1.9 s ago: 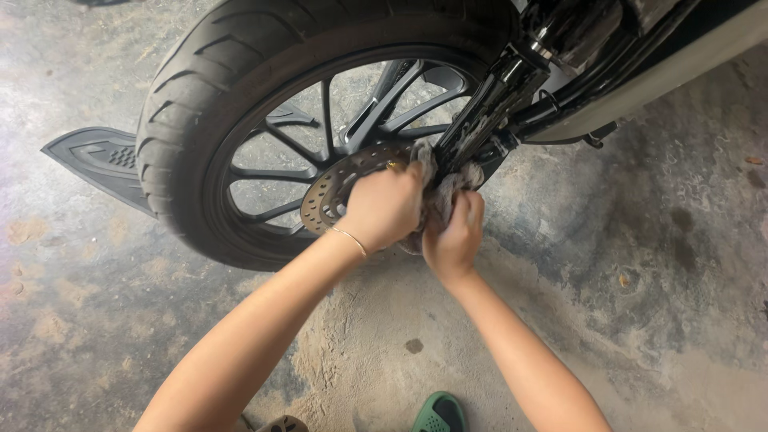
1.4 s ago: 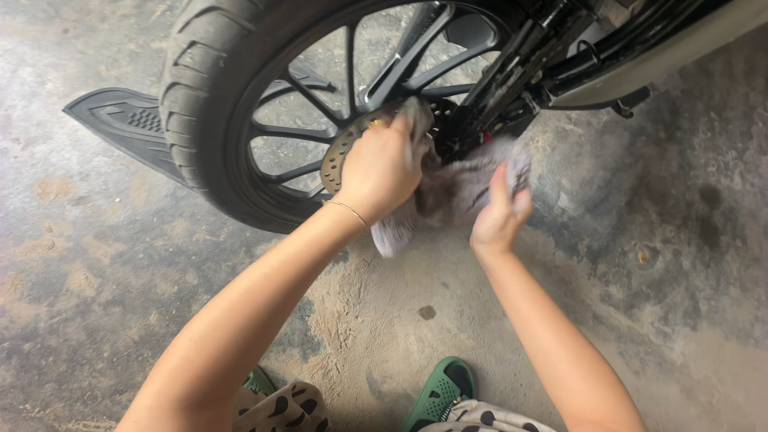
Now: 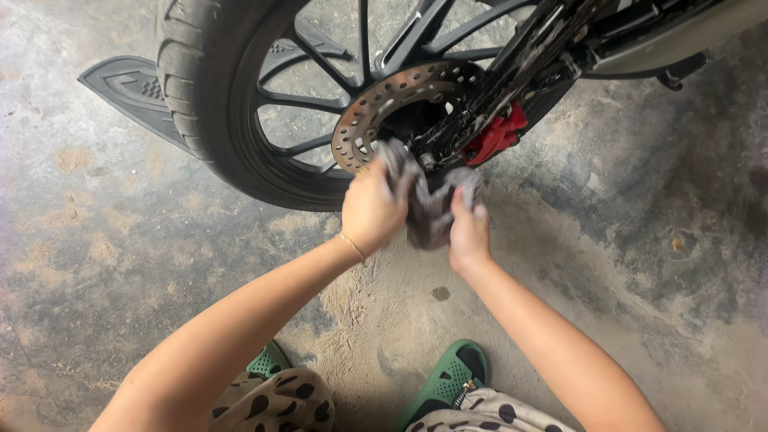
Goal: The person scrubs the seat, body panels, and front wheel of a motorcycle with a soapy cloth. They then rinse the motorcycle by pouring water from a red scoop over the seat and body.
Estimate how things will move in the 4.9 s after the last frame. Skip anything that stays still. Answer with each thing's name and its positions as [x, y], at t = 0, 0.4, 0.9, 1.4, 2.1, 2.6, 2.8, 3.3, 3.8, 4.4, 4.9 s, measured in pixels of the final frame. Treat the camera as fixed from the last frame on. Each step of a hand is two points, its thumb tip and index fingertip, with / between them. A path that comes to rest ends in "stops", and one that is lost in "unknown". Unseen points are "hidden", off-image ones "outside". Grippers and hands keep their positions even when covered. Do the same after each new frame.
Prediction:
grey cloth: [427, 202] [418, 189] [426, 199] [417, 198] [421, 189] [418, 197] [416, 199] [377, 227] [383, 222] [391, 206] [385, 216]
left hand: [411, 173]/[392, 167] [407, 177]/[403, 173] [404, 177]/[384, 159] [410, 175]/[402, 168] [416, 172]/[399, 164] [411, 172]/[396, 168] [410, 180]/[394, 162] [396, 189]/[408, 197] [401, 209]/[397, 188] [397, 197]/[395, 201] [401, 202]/[396, 205]
right hand: [460, 190]/[449, 186] [427, 181]/[436, 178] [454, 182]/[462, 176] [440, 180]/[445, 171] [439, 188]/[453, 171] [434, 197]/[444, 181] [432, 203]/[442, 184] [380, 240]/[387, 201] [377, 241]/[383, 206] [375, 241]/[382, 215] [372, 245]/[379, 213]

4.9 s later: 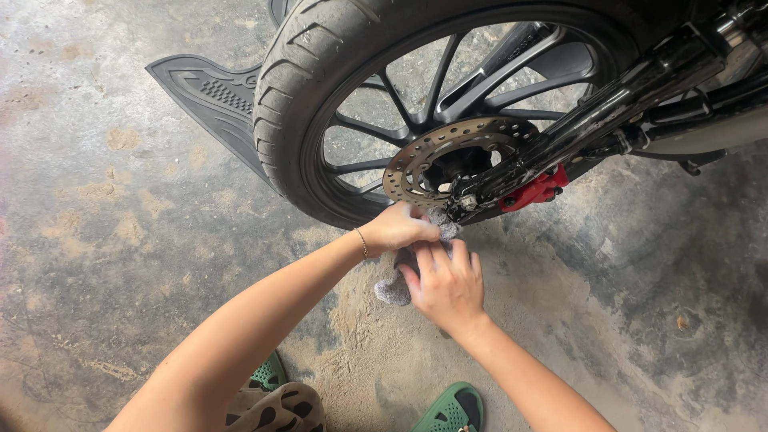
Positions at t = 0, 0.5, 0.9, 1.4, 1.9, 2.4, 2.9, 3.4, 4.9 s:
grey cloth: [420, 245] [416, 247] [528, 174] [525, 160] [541, 150] [520, 153] [508, 177] [578, 195] [521, 183]
left hand: [437, 234]/[429, 236] [438, 220]/[441, 225] [532, 151]/[512, 136] [489, 180]/[507, 150] [509, 182]/[521, 137] [495, 196]/[504, 151] [479, 206]/[489, 174] [526, 165]/[518, 130] [492, 192]/[496, 163]
right hand: [404, 270]/[417, 242] [412, 258]/[425, 232] [571, 184]/[571, 157] [539, 172]/[540, 142] [573, 159]/[568, 118] [562, 133]/[573, 113] [516, 200]/[517, 161] [646, 191]/[664, 177] [534, 186]/[575, 169]

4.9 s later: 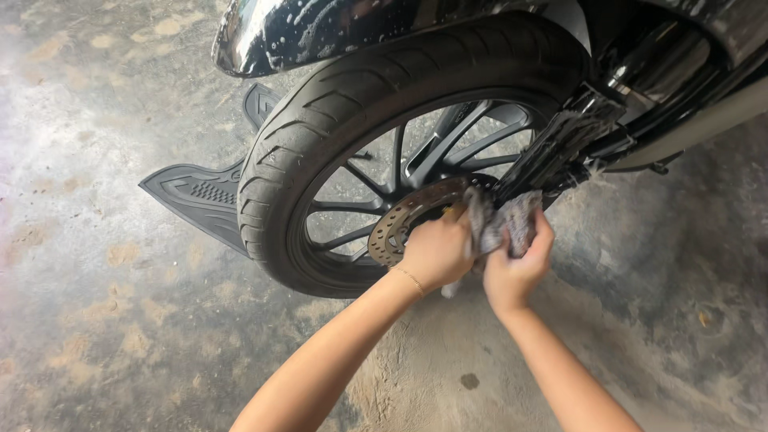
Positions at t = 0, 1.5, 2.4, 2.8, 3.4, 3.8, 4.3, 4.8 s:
grey cloth: [494, 226] [429, 246] [373, 260] [342, 184] [303, 210] [353, 179] [378, 176] [337, 212]
left hand: [470, 239]/[468, 212] [371, 265]/[369, 251] [351, 280]/[349, 269] [322, 260]/[322, 249] [325, 267]/[319, 266] [320, 262]/[315, 250] [329, 254]/[329, 244] [327, 256]/[329, 252]
right hand: [507, 225]/[538, 205] [468, 224]/[486, 206] [399, 238]/[405, 228] [388, 121]/[414, 110] [317, 182]/[321, 180] [386, 127]/[396, 115] [400, 127]/[416, 109] [351, 172]/[363, 153]

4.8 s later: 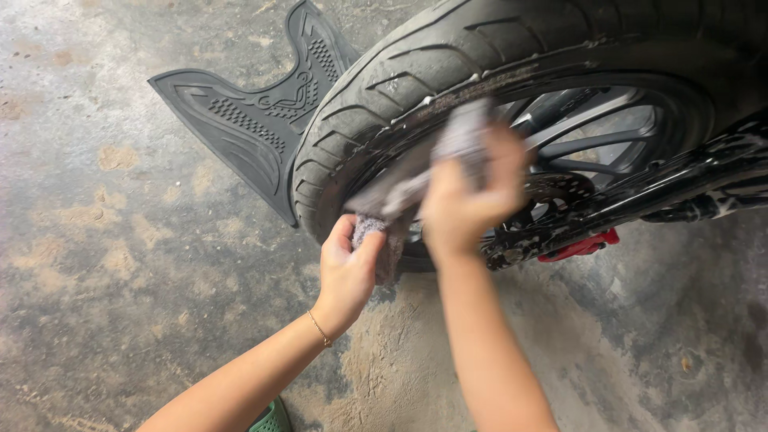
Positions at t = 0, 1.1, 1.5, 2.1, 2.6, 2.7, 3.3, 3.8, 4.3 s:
grey cloth: [414, 182] [376, 191] [440, 179] [372, 197] [344, 250] [340, 236] [365, 260] [368, 266] [348, 262]
left hand: [382, 228]/[380, 223] [363, 249]/[352, 231] [411, 266]/[404, 241] [349, 224]/[345, 213] [331, 251]/[325, 247] [330, 243]/[324, 236] [344, 246]/[338, 242] [361, 261]/[332, 253] [331, 254]/[321, 249]
right hand: [456, 141]/[480, 122] [431, 160]/[411, 150] [515, 113]/[516, 112] [412, 141]/[413, 165] [354, 232]/[359, 227] [352, 223]/[357, 212] [389, 238]/[399, 241] [381, 248]/[391, 242] [364, 242]/[370, 235]

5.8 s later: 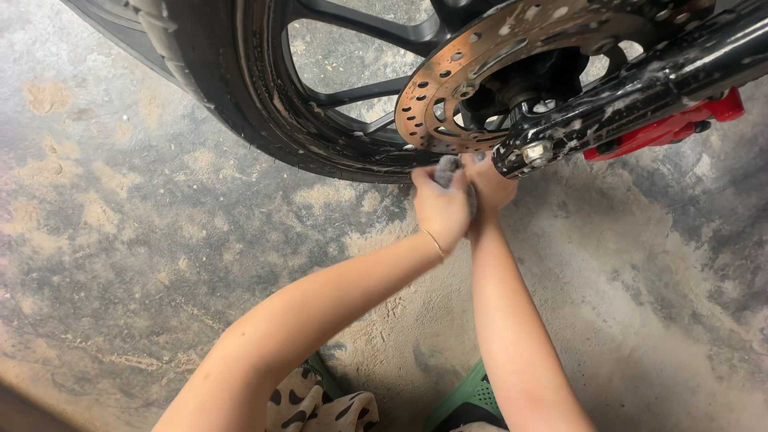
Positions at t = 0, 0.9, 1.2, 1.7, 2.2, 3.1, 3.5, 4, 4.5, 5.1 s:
grey cloth: [454, 178] [359, 160] [302, 133] [328, 97] [365, 76] [276, 77] [259, 45] [310, 131] [555, 38] outside
left hand: [455, 170]/[430, 170] [345, 183]/[345, 156] [295, 171]/[286, 144] [319, 146]/[311, 110] [387, 93]/[389, 87] [275, 127]/[257, 76] [242, 123]/[201, 55] [306, 177]/[299, 133] [504, 111]/[537, 34] outside
right hand: [461, 145]/[480, 148] [375, 152]/[377, 143] [316, 147]/[329, 112] [356, 126]/[378, 105] [385, 149]/[388, 135] [317, 78]/[305, 64] [326, 55]/[312, 30] [349, 136]/[342, 103] [567, 76]/[592, 20] outside

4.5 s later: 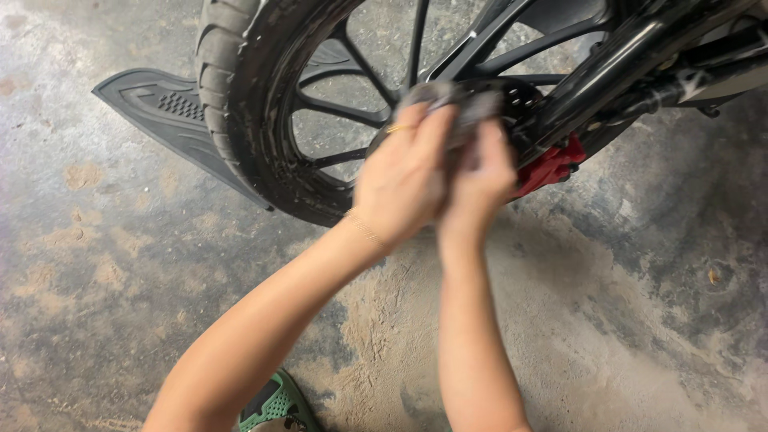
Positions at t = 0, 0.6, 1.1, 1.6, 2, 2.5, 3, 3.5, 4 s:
grey cloth: [456, 113] [626, 56] [560, 162] [646, 114] [495, 119] hidden hidden hidden hidden
left hand: [434, 155]/[443, 111] [598, 148]/[613, 69] [524, 216]/[549, 176] [637, 178]/[672, 127] [456, 138]/[464, 76] unknown
right hand: [469, 134]/[476, 103] [635, 112]/[672, 59] [572, 188]/[574, 154] [634, 157]/[641, 134] [510, 172]/[540, 71] unknown

